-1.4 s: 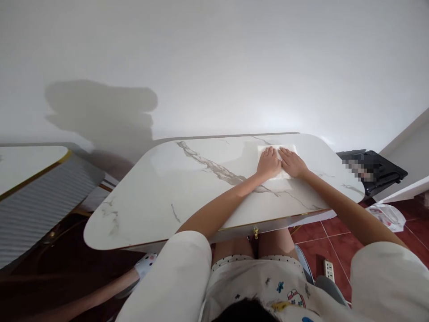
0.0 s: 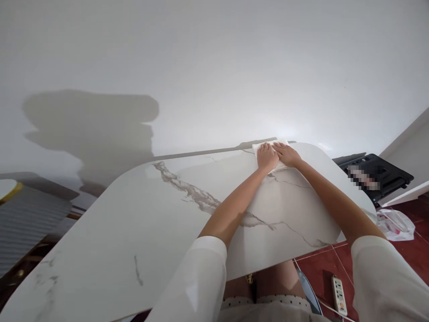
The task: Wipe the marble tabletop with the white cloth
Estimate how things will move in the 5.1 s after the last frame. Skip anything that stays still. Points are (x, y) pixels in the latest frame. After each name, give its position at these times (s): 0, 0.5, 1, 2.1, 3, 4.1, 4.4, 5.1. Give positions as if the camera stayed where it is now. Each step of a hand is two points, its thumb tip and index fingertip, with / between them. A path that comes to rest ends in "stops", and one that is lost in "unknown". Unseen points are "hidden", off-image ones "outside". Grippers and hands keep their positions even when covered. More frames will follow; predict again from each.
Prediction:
white cloth: (273, 155) (284, 153) (307, 186) (317, 160) (241, 157) (88, 229) (67, 282) (140, 198)
left hand: (273, 150)/(269, 143) (286, 152)/(281, 143) (311, 186)/(303, 171) (322, 158)/(315, 149) (240, 155)/(240, 146) (75, 228)/(94, 205) (55, 279)/(78, 247) (132, 196)/(145, 182)
right hand: (276, 151)/(271, 145) (288, 151)/(283, 144) (313, 184)/(305, 172) (322, 158)/(314, 150) (242, 153)/(242, 148) (67, 236)/(91, 207) (43, 298)/(72, 251) (135, 197)/(146, 184)

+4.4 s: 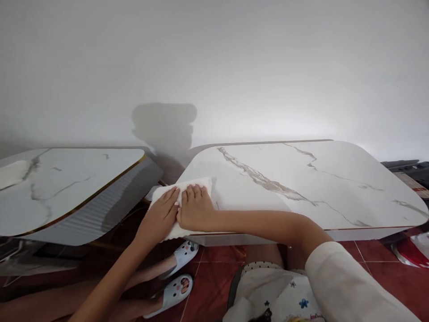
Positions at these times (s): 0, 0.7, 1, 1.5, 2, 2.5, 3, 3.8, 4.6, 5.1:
white cloth: (181, 207) (212, 169) (216, 157) (230, 150) (234, 164) (225, 202) (252, 180) (248, 148) (263, 160) (258, 206)
left hand: (176, 205)/(182, 191) (208, 166)/(213, 159) (211, 154)/(215, 149) (227, 146)/(231, 142) (230, 160)/(234, 152) (222, 198)/(224, 183) (251, 177)/(250, 165) (246, 144)/(248, 143) (261, 155)/(262, 150) (255, 203)/(255, 184)
right hand: (177, 209)/(185, 190) (210, 167)/(215, 160) (213, 155)/(218, 149) (230, 147)/(232, 142) (233, 162)/(237, 153) (226, 203)/(227, 186) (255, 178)/(252, 167) (249, 145)/(248, 141) (264, 158)/(264, 150) (261, 205)/(258, 188)

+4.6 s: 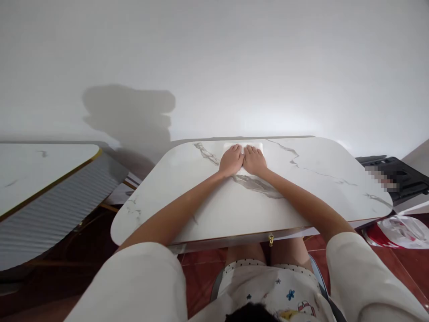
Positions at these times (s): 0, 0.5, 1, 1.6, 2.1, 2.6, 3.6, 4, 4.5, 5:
white cloth: (243, 158) (236, 210) (260, 181) (252, 148) (265, 146) (266, 180) (278, 160) (269, 144) (284, 147) (284, 175)
left hand: (241, 154)/(243, 148) (232, 206)/(233, 185) (258, 178)/(257, 166) (249, 146)/(251, 141) (263, 144)/(265, 138) (264, 180)/(264, 166) (278, 159)/(277, 150) (270, 143)/(269, 137) (284, 147)/(282, 140) (285, 177)/(283, 164)
right hand: (244, 156)/(245, 148) (238, 209)/(236, 190) (264, 180)/(259, 168) (254, 145)/(251, 138) (268, 144)/(267, 137) (269, 178)/(267, 166) (282, 157)/(277, 150) (273, 140)/(268, 136) (287, 145)/(284, 140) (289, 174)/(285, 163)

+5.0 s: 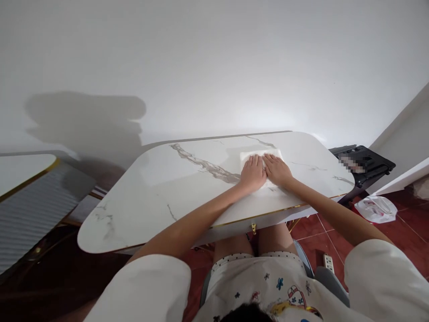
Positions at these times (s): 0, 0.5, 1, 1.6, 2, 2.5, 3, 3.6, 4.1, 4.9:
white cloth: (263, 168) (282, 188) (269, 152) (269, 137) (283, 150) (293, 183) (306, 162) (280, 138) (297, 136) (328, 165)
left hand: (263, 169)/(261, 157) (286, 184)/(279, 168) (269, 147)/(268, 141) (269, 133)/(269, 130) (284, 146)/(282, 139) (296, 178)/(293, 165) (309, 156)/(306, 148) (283, 135)/(280, 130) (301, 133)/(298, 128) (335, 163)/(328, 152)
right hand: (266, 166)/(263, 157) (285, 182)/(275, 170) (272, 147)/(268, 140) (271, 133)/(269, 130) (286, 147)/(283, 141) (299, 179)/(292, 167) (311, 158)/(303, 150) (284, 135)/(280, 131) (302, 133)/(297, 129) (335, 163)/(327, 156)

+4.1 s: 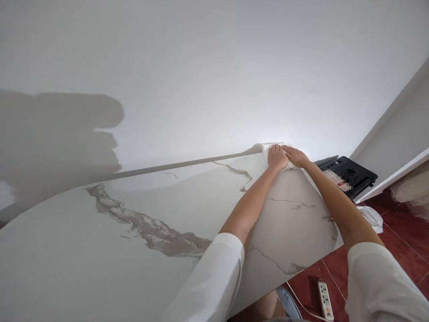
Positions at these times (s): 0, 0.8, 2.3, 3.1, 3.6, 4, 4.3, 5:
white cloth: (280, 156) (319, 196) outside (101, 191) (80, 232) outside outside (101, 228)
left hand: (284, 153)/(280, 145) (328, 196)/(317, 181) outside (90, 185)/(105, 172) (66, 230)/(94, 204) outside outside/(34, 311) (89, 224)/(106, 202)
right hand: (285, 152)/(279, 146) (327, 194)/(316, 182) outside (92, 186)/(103, 172) (67, 234)/(88, 206) outside outside (97, 225)/(102, 205)

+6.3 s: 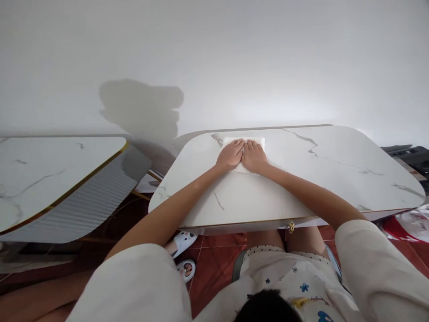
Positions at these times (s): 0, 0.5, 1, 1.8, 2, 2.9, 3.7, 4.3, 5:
white cloth: (243, 154) (234, 192) (262, 173) (249, 135) (255, 134) (265, 174) (289, 171) (275, 138) (288, 138)
left hand: (241, 151)/(246, 142) (231, 188)/(237, 172) (262, 169)/(261, 157) (248, 131)/(251, 128) (254, 129)/(257, 128) (264, 172)/(265, 158) (287, 166)/(288, 155) (274, 133)/(278, 130) (288, 134)/(291, 129)
right hand: (244, 154)/(246, 143) (236, 191)/(236, 173) (265, 170)/(261, 158) (251, 132)/(249, 128) (257, 130)/(255, 126) (269, 172)/(266, 159) (292, 168)/(285, 156) (278, 134)/(274, 127) (291, 136)/(289, 129)

